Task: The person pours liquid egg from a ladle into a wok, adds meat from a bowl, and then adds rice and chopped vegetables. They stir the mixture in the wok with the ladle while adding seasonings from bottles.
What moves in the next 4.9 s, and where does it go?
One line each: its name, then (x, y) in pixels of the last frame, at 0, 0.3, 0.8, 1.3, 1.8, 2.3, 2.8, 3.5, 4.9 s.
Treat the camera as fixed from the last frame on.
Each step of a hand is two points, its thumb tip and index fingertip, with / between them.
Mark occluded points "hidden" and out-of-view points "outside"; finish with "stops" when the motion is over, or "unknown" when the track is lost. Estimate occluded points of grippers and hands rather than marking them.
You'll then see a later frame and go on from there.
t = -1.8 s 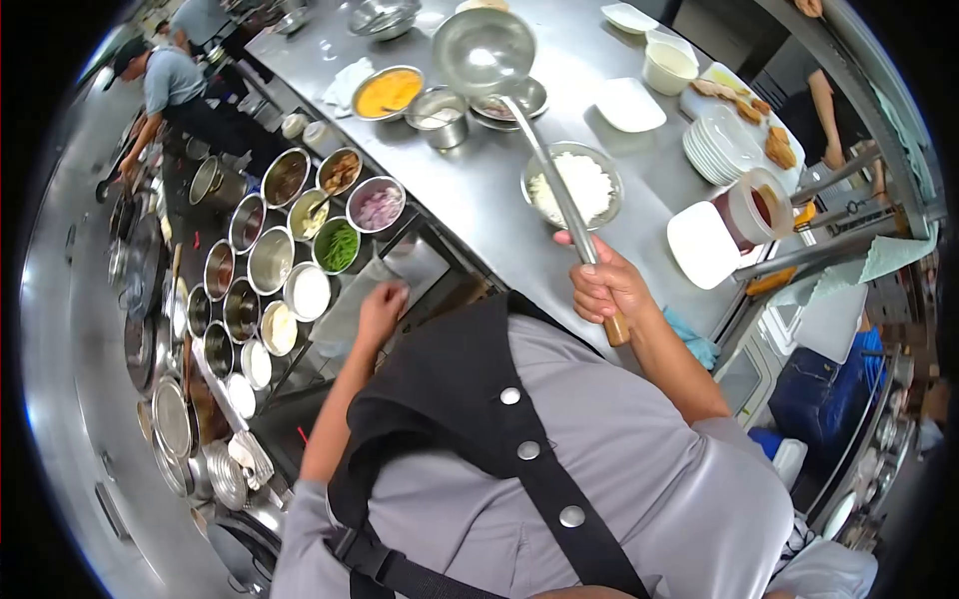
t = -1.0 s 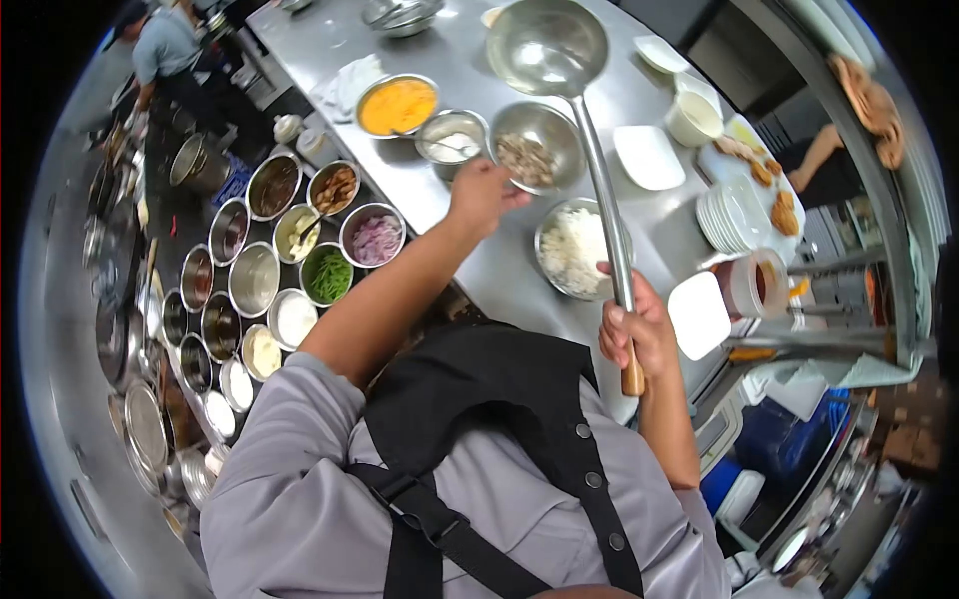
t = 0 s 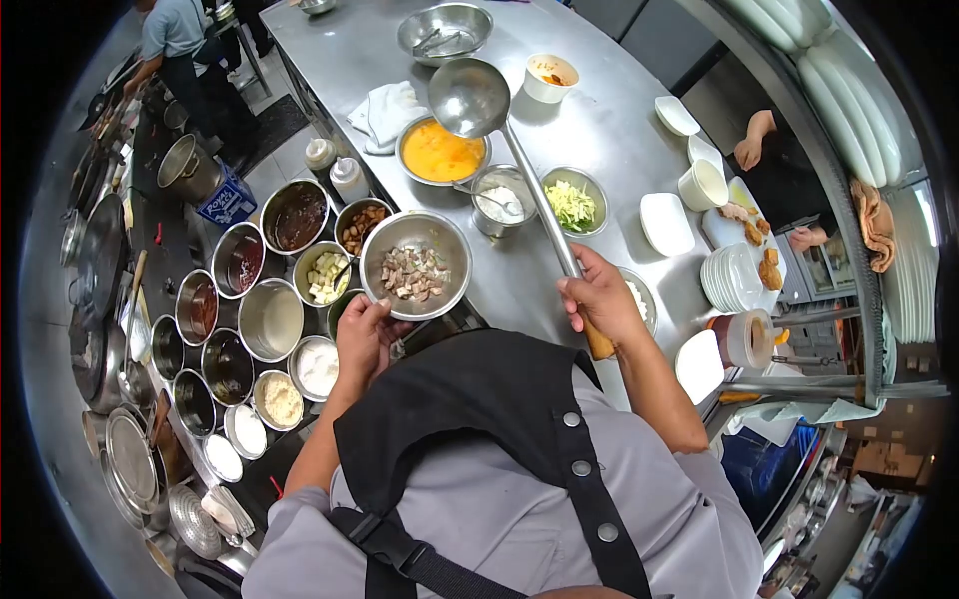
long steel ladle with wooden handle: (527, 172) (525, 184) (497, 203) (510, 200) (515, 191) (513, 191) (519, 194) (487, 261) (526, 197)
small steel bowl for diced meat: (415, 265) (415, 265) (401, 275) (400, 274) (403, 270) (396, 251) (395, 235) (399, 204) (380, 231)
left hand: (382, 301)/(382, 305) (382, 299)/(382, 301) (375, 310)/(374, 314) (372, 311)/(371, 312) (374, 306)/(373, 309) (371, 289)/(373, 280) (376, 267)/(375, 266) (380, 238)/(378, 235) (364, 269)/(362, 265)
right hand: (559, 283)/(554, 253) (559, 291)/(556, 258) (545, 268)/(531, 257) (576, 246)/(537, 246) (581, 238)/(551, 240) (575, 237)/(548, 238) (575, 230)/(549, 235) (591, 311)/(546, 316) (566, 255)/(541, 246)

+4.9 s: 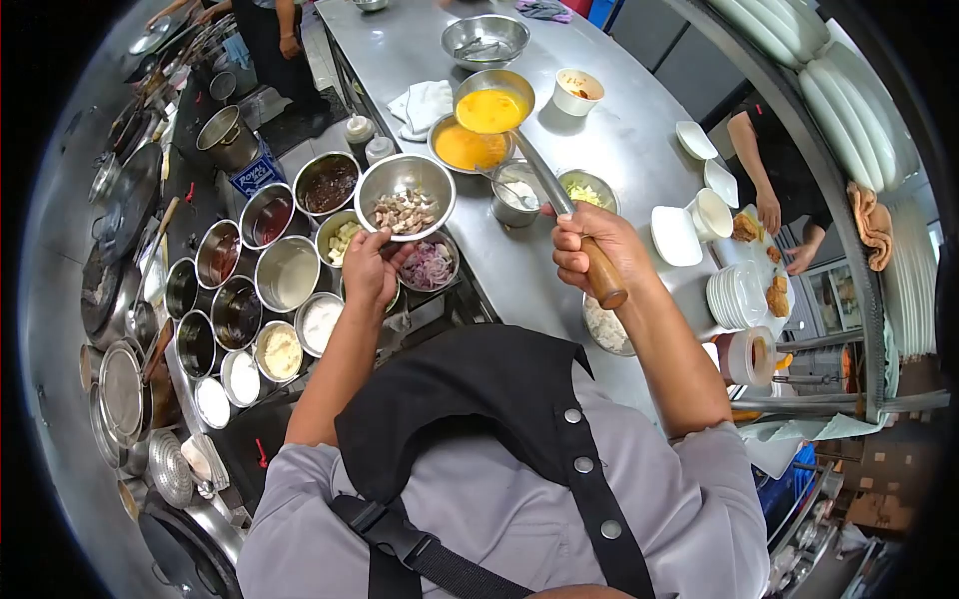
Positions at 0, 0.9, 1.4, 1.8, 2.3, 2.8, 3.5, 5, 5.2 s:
long steel ladle with wooden handle: (535, 163) (553, 167) (512, 195) (237, 459) outside (164, 571) (176, 566) stops
small steel bowl for diced meat: (405, 198) (420, 191) (414, 186) (260, 339) (228, 588) outside outside outside outside
left hand: (385, 228)/(382, 225) (403, 216)/(401, 214) (400, 210)/(397, 206) (261, 370)/(260, 366) (249, 598)/(251, 598) outside outside outside outside
right hand: (566, 215)/(545, 210) (590, 188)/(574, 194) (563, 241)/(544, 244) (339, 500)/(314, 481) (180, 591)/outside (184, 565)/(178, 557) (193, 557)/(187, 550) (190, 554)/(185, 547) (198, 558)/(189, 548)

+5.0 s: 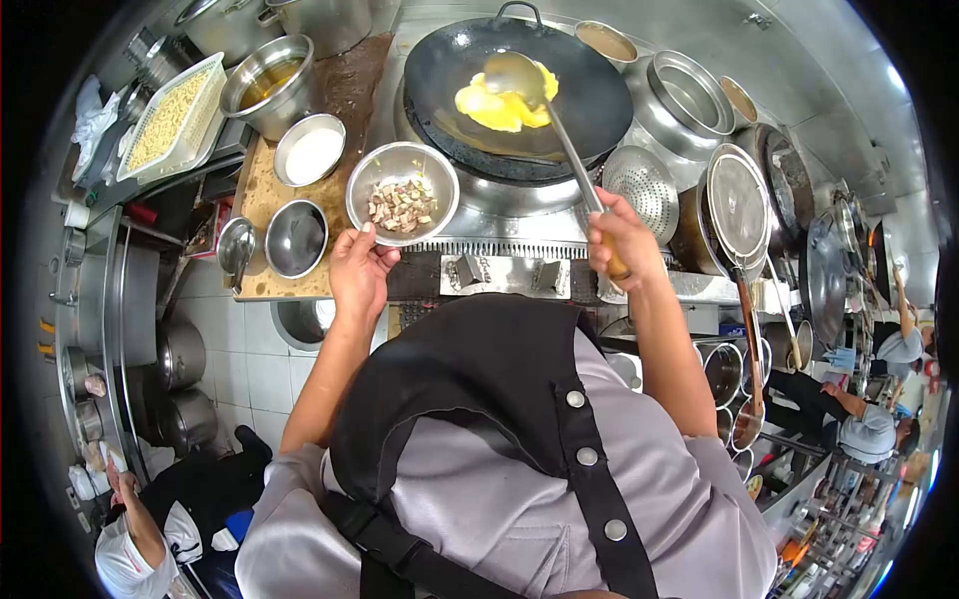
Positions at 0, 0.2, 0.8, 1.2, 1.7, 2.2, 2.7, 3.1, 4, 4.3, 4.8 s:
long steel ladle with wooden handle: (566, 144) (571, 134) (563, 134) (563, 128) (600, 152) (612, 141) (588, 118) (550, 145) (574, 132) (582, 145) (586, 159)
small steel bowl for diced meat: (402, 193) (411, 193) (409, 185) (417, 178) (466, 49) (448, 66) (373, 171) (395, 193) (412, 209) (402, 213) (410, 216)
left hand: (368, 221)/(371, 233) (372, 220)/(375, 231) (373, 212)/(374, 224) (379, 204)/(379, 215) (435, 77)/(437, 72) (427, 89)/(424, 104) (345, 207)/(344, 223) (367, 230)/(365, 245) (380, 242)/(380, 254) (373, 249)/(373, 261) (381, 252)/(381, 265)
right hand: (591, 206)/(593, 185) (572, 203)/(581, 179) (593, 205)/(591, 186) (581, 195)/(581, 176) (637, 269)/(640, 235) (607, 201)/(614, 185) (589, 185)/(592, 166) (601, 214)/(596, 195) (593, 202)/(593, 184) (616, 242)/(616, 208) (635, 234)/(627, 209)

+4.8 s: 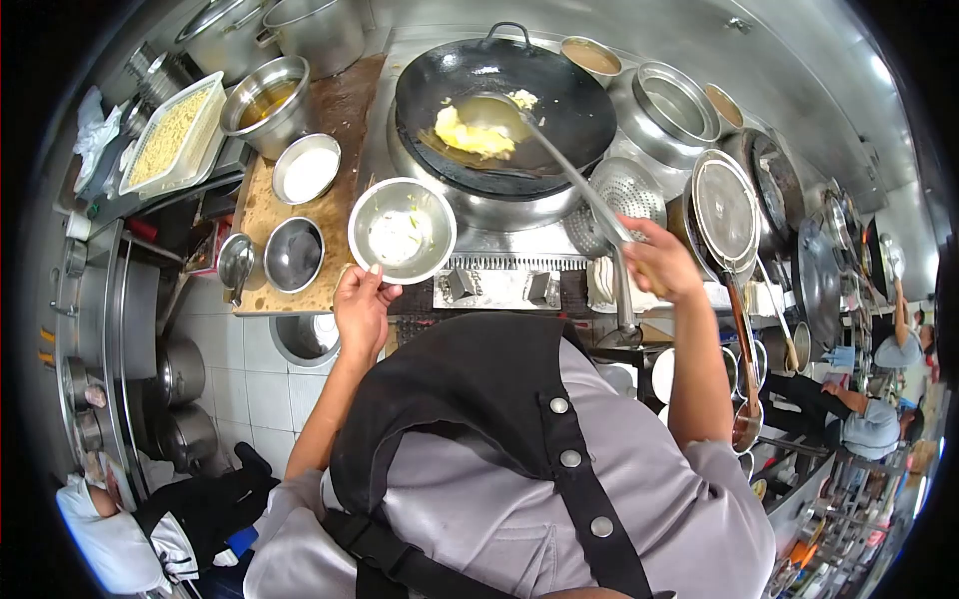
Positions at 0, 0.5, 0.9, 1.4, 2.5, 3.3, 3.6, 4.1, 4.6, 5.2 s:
long steel ladle with wooden handle: (569, 171) (573, 164) (594, 131) (547, 145) (592, 141) (557, 158) (537, 157) (545, 157) (538, 132) (571, 161)
right hand: (619, 241)/(610, 217) (630, 263)/(626, 229) (592, 192)/(597, 176) (578, 201)/(575, 188) (596, 212)/(598, 193) (595, 217)/(592, 204) (576, 219)/(569, 206) (596, 235)/(592, 213) (583, 184)/(577, 177) (623, 241)/(618, 215)

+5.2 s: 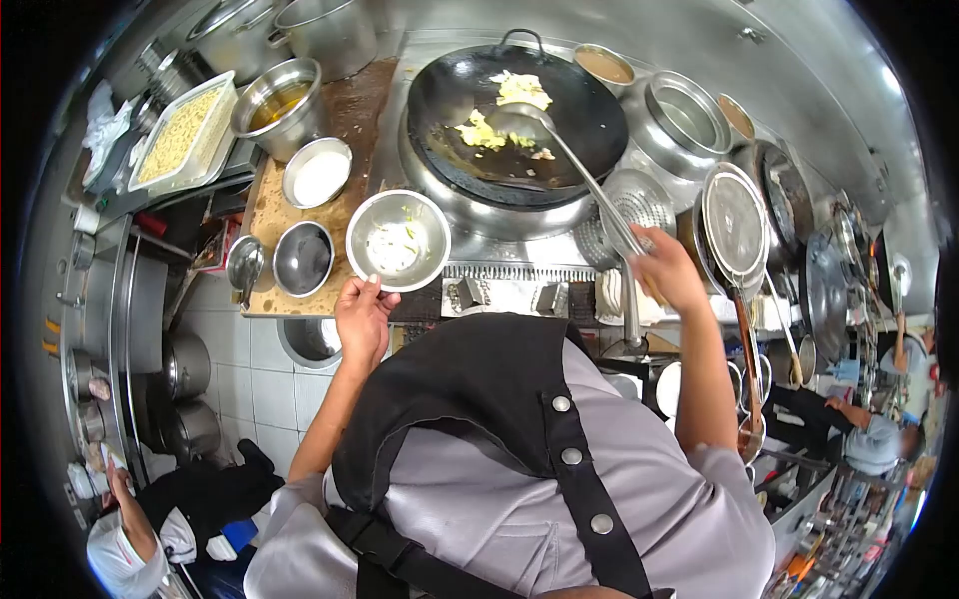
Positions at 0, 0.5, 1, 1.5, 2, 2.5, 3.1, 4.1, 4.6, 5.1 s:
long steel ladle with wooden handle: (583, 174) (559, 152) (564, 161) (592, 193) (592, 193) (592, 193) (592, 193) (592, 193) (592, 193) (575, 158)
small steel bowl for diced meat: (399, 241) (416, 239) (431, 234) (484, 250) (590, 487) outside outside stops
steel bowl for white rice: hidden hidden hidden hidden outside outside outside outside (614, 365) (463, 201)
left hand: (372, 276)/(373, 286) (388, 274)/(389, 284) (398, 269)/(398, 279) (435, 258)/(434, 260) (556, 437)/(547, 434) outside outside (584, 568)/(584, 563) (554, 353)/(552, 351) (417, 237)/(416, 236)
right hand: (632, 257)/(628, 229) (604, 207)/(597, 200) (589, 240)/(591, 216) (662, 355)/(676, 344) (475, 542)/(482, 539) outside outside outside (630, 455)/(631, 444) (607, 228)/(607, 191)

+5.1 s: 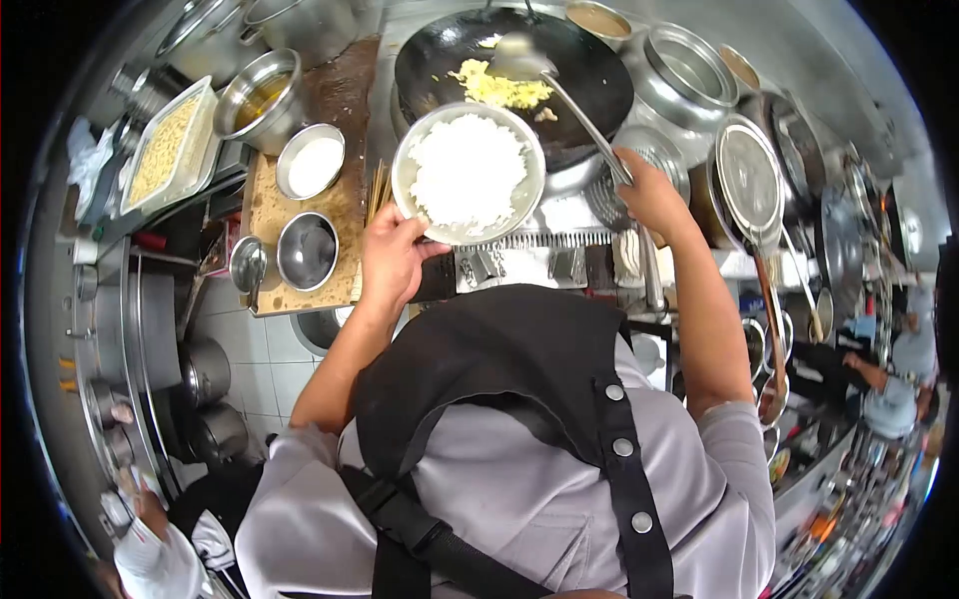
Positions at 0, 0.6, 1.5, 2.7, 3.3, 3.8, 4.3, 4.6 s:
long steel ladle with wooden handle: (581, 118) (571, 118) (682, 164) (633, 246) hidden hidden hidden hidden
steel bowl for white rice: (468, 174) (437, 175) (529, 39) (794, 276) outside outside stops
small steel bowl of chopped green vegetables: outside outside outside outside outside outside (621, 596) outside
left hand: (422, 216)/(421, 216) (403, 229)/(403, 219) (490, 42)/(490, 38) (643, 187)/(652, 174) outside outside outside outside
right hand: (622, 189)/(618, 150) (629, 176)/(614, 159) (682, 284)/(692, 250) (562, 476)/(575, 466) outside outside outside outside

